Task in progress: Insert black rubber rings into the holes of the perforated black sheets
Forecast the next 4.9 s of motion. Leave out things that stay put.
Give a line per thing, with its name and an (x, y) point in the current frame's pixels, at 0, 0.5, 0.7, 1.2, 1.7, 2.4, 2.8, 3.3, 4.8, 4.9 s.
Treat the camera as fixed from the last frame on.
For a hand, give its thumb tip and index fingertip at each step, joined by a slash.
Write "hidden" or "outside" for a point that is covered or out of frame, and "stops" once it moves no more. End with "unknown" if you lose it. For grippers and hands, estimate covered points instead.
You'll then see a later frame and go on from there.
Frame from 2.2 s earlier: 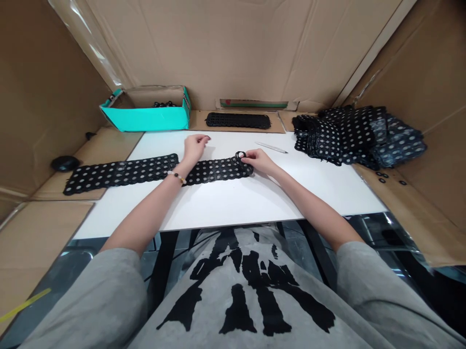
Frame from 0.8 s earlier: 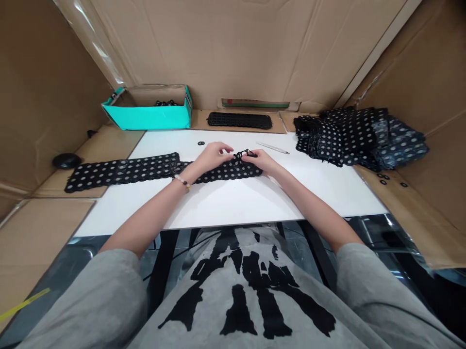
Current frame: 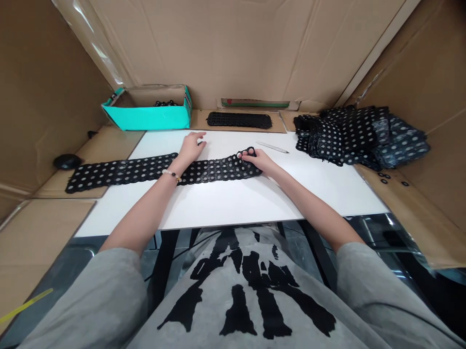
small black rubber ring: hidden (193, 143) (193, 143) (193, 143) (194, 142) (198, 143) (199, 141) (197, 135) (197, 131) (197, 131)
left hand: (207, 143)/(209, 137) (242, 162)/(235, 161) (240, 160)/(235, 159) (197, 141)/(199, 139) (194, 144)/(193, 145) (199, 146)/(197, 142) (199, 147)/(198, 145) (204, 148)/(204, 141) (204, 147)/(205, 137) (208, 147)/(210, 140)

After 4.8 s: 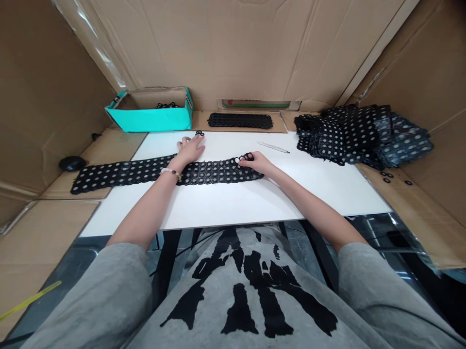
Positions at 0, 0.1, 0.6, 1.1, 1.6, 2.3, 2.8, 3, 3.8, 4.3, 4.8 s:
perforated black rubber sheet: (218, 172) (219, 172) (220, 175) (220, 172) (220, 172) (220, 172) (220, 172) (220, 173) (220, 172) (223, 171) (234, 174)
small black rubber ring: hidden hidden (229, 159) (220, 147) (211, 135) stops
left hand: (205, 147)/(205, 137) (209, 148)/(210, 140) (238, 164)/(231, 162) (211, 150)/(209, 150) (214, 150)/(214, 145) (225, 162)/(222, 160) (197, 142)/(192, 132) (219, 157)/(218, 150) (204, 149)/(199, 148) (216, 158)/(216, 154) (232, 162)/(231, 160)
right hand: (237, 163)/(242, 164) (238, 162)/(242, 164) (237, 162)/(239, 165) (237, 163)/(244, 166) (237, 163)/(244, 166) (238, 162)/(243, 165) (237, 163)/(244, 166) (237, 162)/(244, 166) (239, 163)/(245, 166) (241, 160)/(246, 163) (235, 164)/(232, 164)

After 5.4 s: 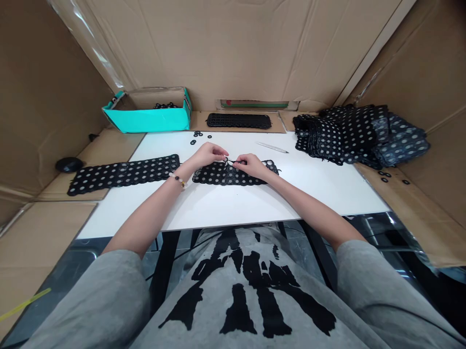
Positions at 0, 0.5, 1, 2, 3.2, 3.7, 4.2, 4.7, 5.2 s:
left hand: (226, 159)/(226, 157) (188, 138)/(188, 136) (201, 144)/(203, 141) (201, 148)/(199, 148) (225, 162)/(223, 159) (216, 151)/(210, 151) (197, 141)/(190, 133) (226, 165)/(226, 161) (220, 159)/(221, 153)
right hand: (233, 165)/(235, 168) (234, 166)/(237, 170) (234, 165)/(235, 169) (234, 165)/(242, 170) stops

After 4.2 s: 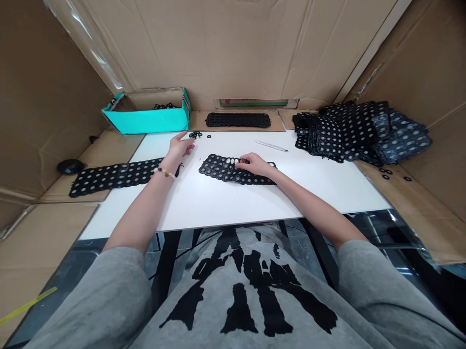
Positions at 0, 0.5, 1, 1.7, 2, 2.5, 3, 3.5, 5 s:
left hand: (196, 142)/(190, 134) (226, 165)/(226, 161) (220, 159)/(221, 153) (210, 151)/(209, 152) (192, 144)/(192, 140) (223, 163)/(224, 158) (220, 162)/(221, 154) (210, 155)/(208, 155) (195, 143)/(188, 133)

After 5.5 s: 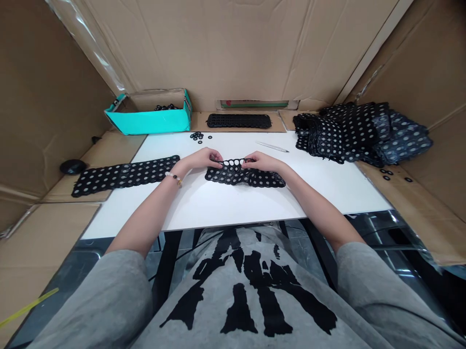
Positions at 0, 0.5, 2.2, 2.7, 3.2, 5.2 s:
left hand: (223, 168)/(222, 163) (212, 165)/(213, 161) unknown

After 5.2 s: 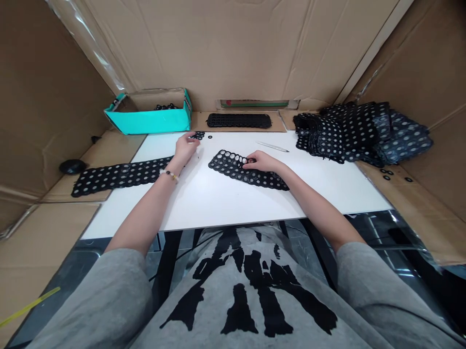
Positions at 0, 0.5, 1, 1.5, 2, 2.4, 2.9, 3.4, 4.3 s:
right hand: (241, 167)/(253, 167) (241, 165)/(246, 168) (240, 163)/(246, 166) (241, 164)/(246, 167) (241, 166)/(248, 167) (241, 166)/(248, 167) (240, 164)/(243, 165) (237, 161)/(237, 164) (238, 163)/(237, 163)

